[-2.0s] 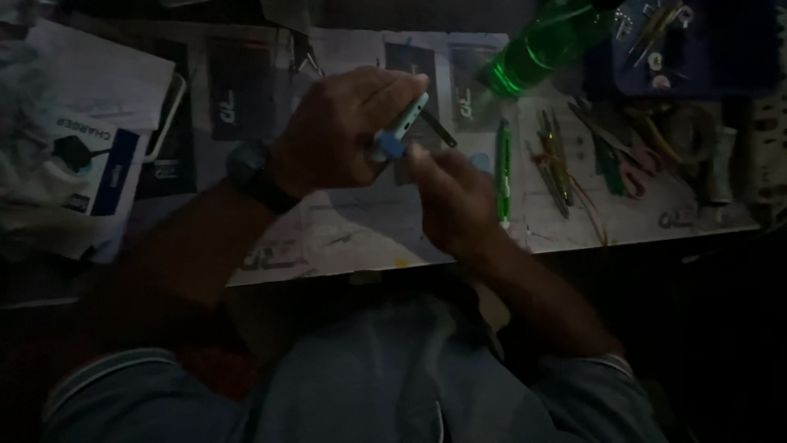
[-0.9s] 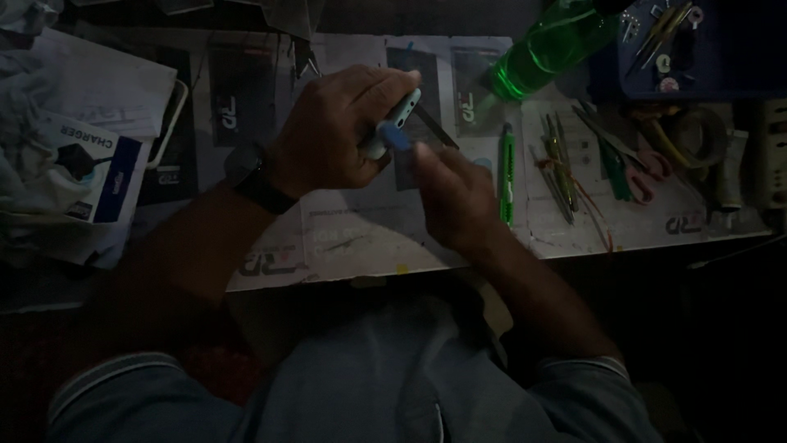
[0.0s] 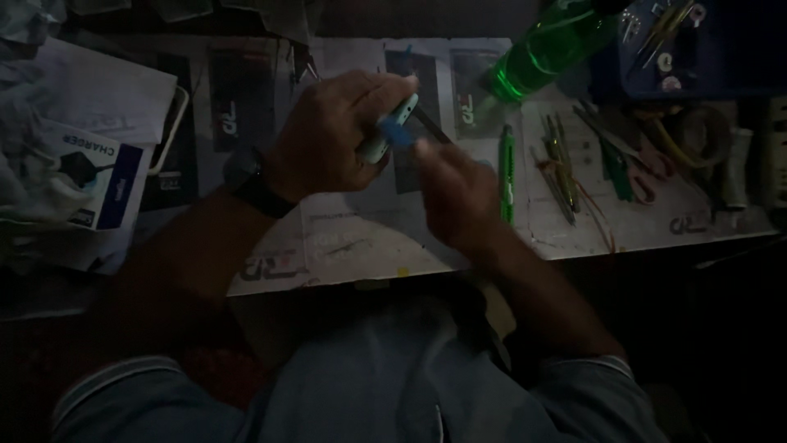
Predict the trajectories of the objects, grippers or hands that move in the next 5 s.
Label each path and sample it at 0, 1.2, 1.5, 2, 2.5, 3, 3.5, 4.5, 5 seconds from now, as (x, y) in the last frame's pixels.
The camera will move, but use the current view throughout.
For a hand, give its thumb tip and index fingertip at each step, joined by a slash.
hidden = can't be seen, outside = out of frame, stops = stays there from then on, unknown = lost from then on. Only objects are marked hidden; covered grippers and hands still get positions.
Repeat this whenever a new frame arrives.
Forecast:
blue toothbrush: (411, 144) (414, 136) (440, 126) (431, 128) (431, 125) (429, 124) (412, 140) (418, 136) (416, 132)
right hand: (422, 170)/(421, 145) (422, 165)/(420, 134) (444, 151)/(449, 119) (452, 157)/(442, 125) (447, 157)/(439, 123) (439, 159)/(432, 129) (437, 166)/(426, 134) (425, 161)/(430, 129) (426, 158)/(431, 125)

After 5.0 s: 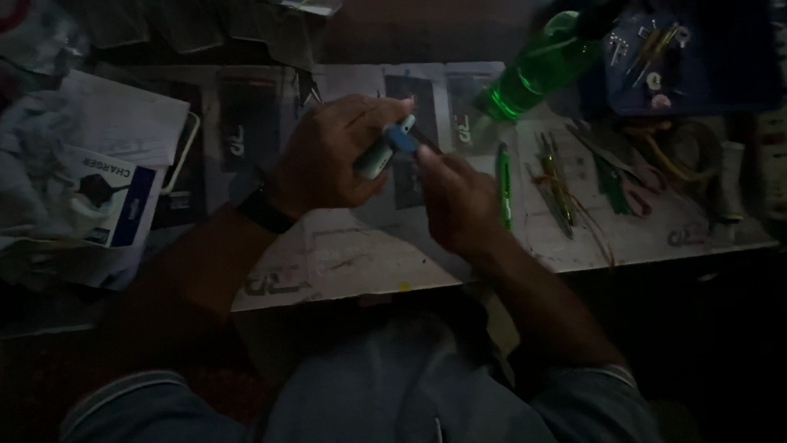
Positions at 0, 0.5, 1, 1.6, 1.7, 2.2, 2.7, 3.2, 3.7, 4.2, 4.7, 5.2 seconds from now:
blue toothbrush: (413, 149) (407, 151) (407, 151) (416, 140) (413, 145) (420, 135) (400, 167) (395, 168) (408, 153) (429, 139) (414, 143) (393, 164)
right hand: (423, 173)/(427, 142) (420, 176)/(421, 146) (418, 180)/(416, 151) (425, 173)/(427, 143) (428, 172)/(427, 140) (429, 164)/(432, 134) (416, 187)/(410, 156) (413, 188)/(404, 165) (424, 175)/(424, 144) (432, 164)/(434, 138) (423, 177)/(424, 150) (412, 185)/(404, 161)

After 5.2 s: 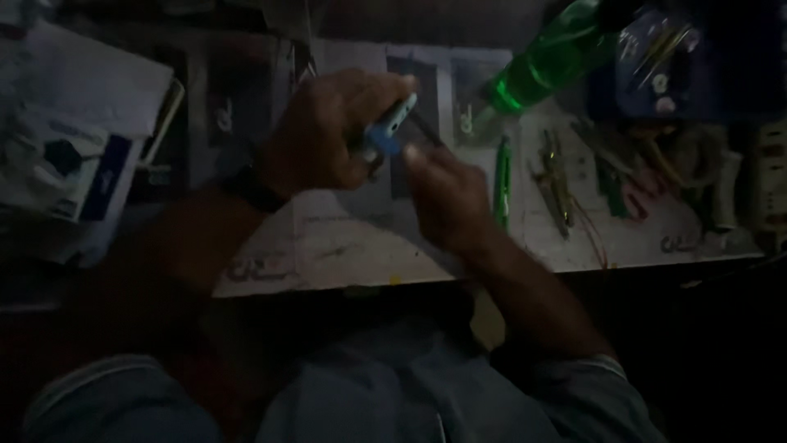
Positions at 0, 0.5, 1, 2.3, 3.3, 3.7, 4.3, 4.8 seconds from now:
blue toothbrush: (398, 149) (406, 130) (425, 119) (409, 139) (396, 154) (395, 158) (392, 163) (412, 130)
left hand: (390, 131)/(407, 84) (386, 128)/(408, 72) (390, 131)/(414, 79) (384, 135)/(413, 77) (390, 138)/(412, 77) (399, 136)/(415, 81) (398, 136)/(415, 80) (390, 133)/(412, 69)
right hand: (416, 173)/(411, 147) (423, 159)/(421, 128) (431, 153)/(439, 120) (416, 168)/(414, 146) (420, 174)/(414, 149) (419, 174)/(414, 148) (413, 175)/(406, 148) (432, 149)/(437, 122)

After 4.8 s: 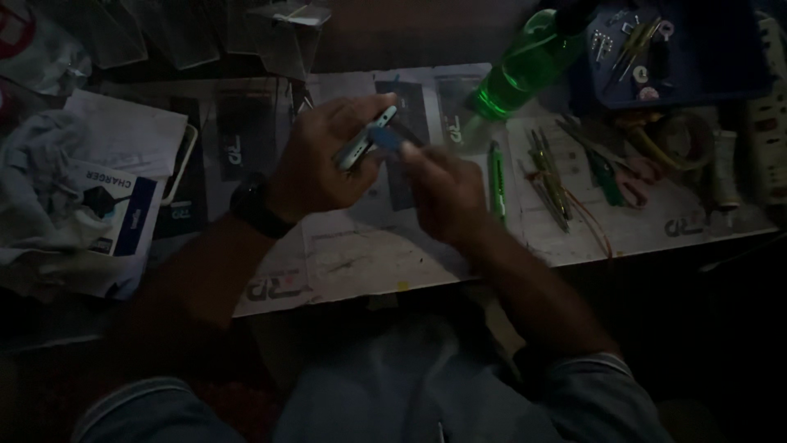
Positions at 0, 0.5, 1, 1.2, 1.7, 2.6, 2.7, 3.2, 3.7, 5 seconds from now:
mint green smartphone: (365, 138) (336, 119) (342, 107) (356, 113) (339, 134) (340, 124) (342, 126) (359, 137) (355, 139) (357, 153)
blue toothbrush: (398, 146) (383, 134) (421, 117) (442, 80) (394, 111) (371, 107) (357, 144) (393, 76) (423, 77) (529, 141)
left hand: (378, 151)/(388, 93) (351, 118)/(354, 67) (243, 84)/(350, 55) (224, 63)/(372, 73) (333, 94)/(379, 99) (303, 72)/(374, 92) (312, 59)/(385, 98) (371, 140)/(398, 122) (360, 125)/(387, 91) (371, 141)/(392, 105)
right hand: (419, 162)/(418, 136) (404, 166)/(396, 131) (392, 151)/(405, 102) (422, 128)/(429, 78) (400, 130)/(388, 95) (374, 119)/(363, 104) (374, 127)/(361, 113) (408, 90)/(401, 58) (440, 89)/(432, 62) (517, 164)/(531, 141)

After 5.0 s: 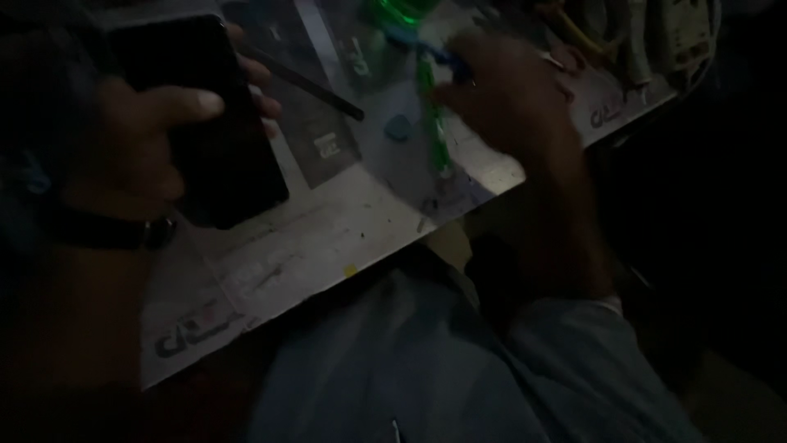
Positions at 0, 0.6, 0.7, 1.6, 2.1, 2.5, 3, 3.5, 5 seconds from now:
blue toothbrush: (440, 57) (376, 71) (373, 66) outside (367, 55) (372, 54) (326, 39) (260, 33) (219, 13)
green utility knife: (434, 117) (382, 112) (363, 102) (331, 62) (347, 96) (365, 94) (346, 64) (345, 102) (345, 102)
left hand: (222, 102)/(238, 37) (217, 117)/(234, 45) (227, 136)/(252, 58) (229, 115)/(264, 82) (218, 104)/(244, 31) (211, 107)/(239, 28) (209, 104)/(234, 46) (219, 123)/(248, 74) (217, 126)/(235, 73)
right hand: (431, 90)/(443, 56) (359, 95)/(362, 67) (330, 94)/(295, 30) (278, 43)/(253, 11) (273, 59)/(245, 25) (280, 56)/(260, 29) (328, 12)/outside (294, 49)/(263, 4) (244, 22)/(209, 1)

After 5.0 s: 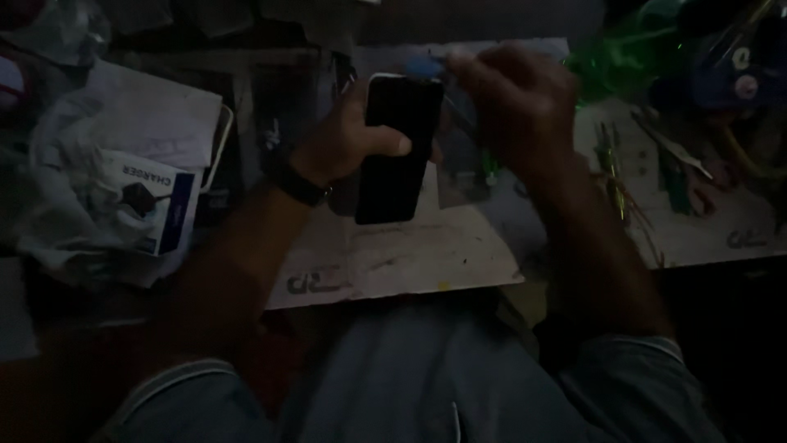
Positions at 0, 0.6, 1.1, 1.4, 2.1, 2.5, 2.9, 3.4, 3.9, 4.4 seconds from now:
blue toothbrush: (443, 66) (432, 85) (442, 87) (434, 91) (459, 74) (427, 82) (458, 78) (457, 73) (436, 87) (439, 84)
left hand: (407, 145)/(434, 110) (423, 140)/(442, 94) (427, 132)/(453, 71) (426, 136)/(456, 85) (431, 139)/(448, 122) (433, 144)/(450, 126) (428, 132)/(457, 76) (431, 133)/(454, 104) (435, 138)/(454, 118) (431, 129)/(458, 88)
right hand: (454, 75)/(444, 58) (442, 87)/(435, 63) (452, 89)/(446, 73) (452, 87)/(443, 69) (471, 70)/(456, 52) (458, 84)/(441, 66) (470, 81)/(462, 65) (477, 72)/(462, 60) (458, 88)/(447, 76) (465, 79)/(452, 68)

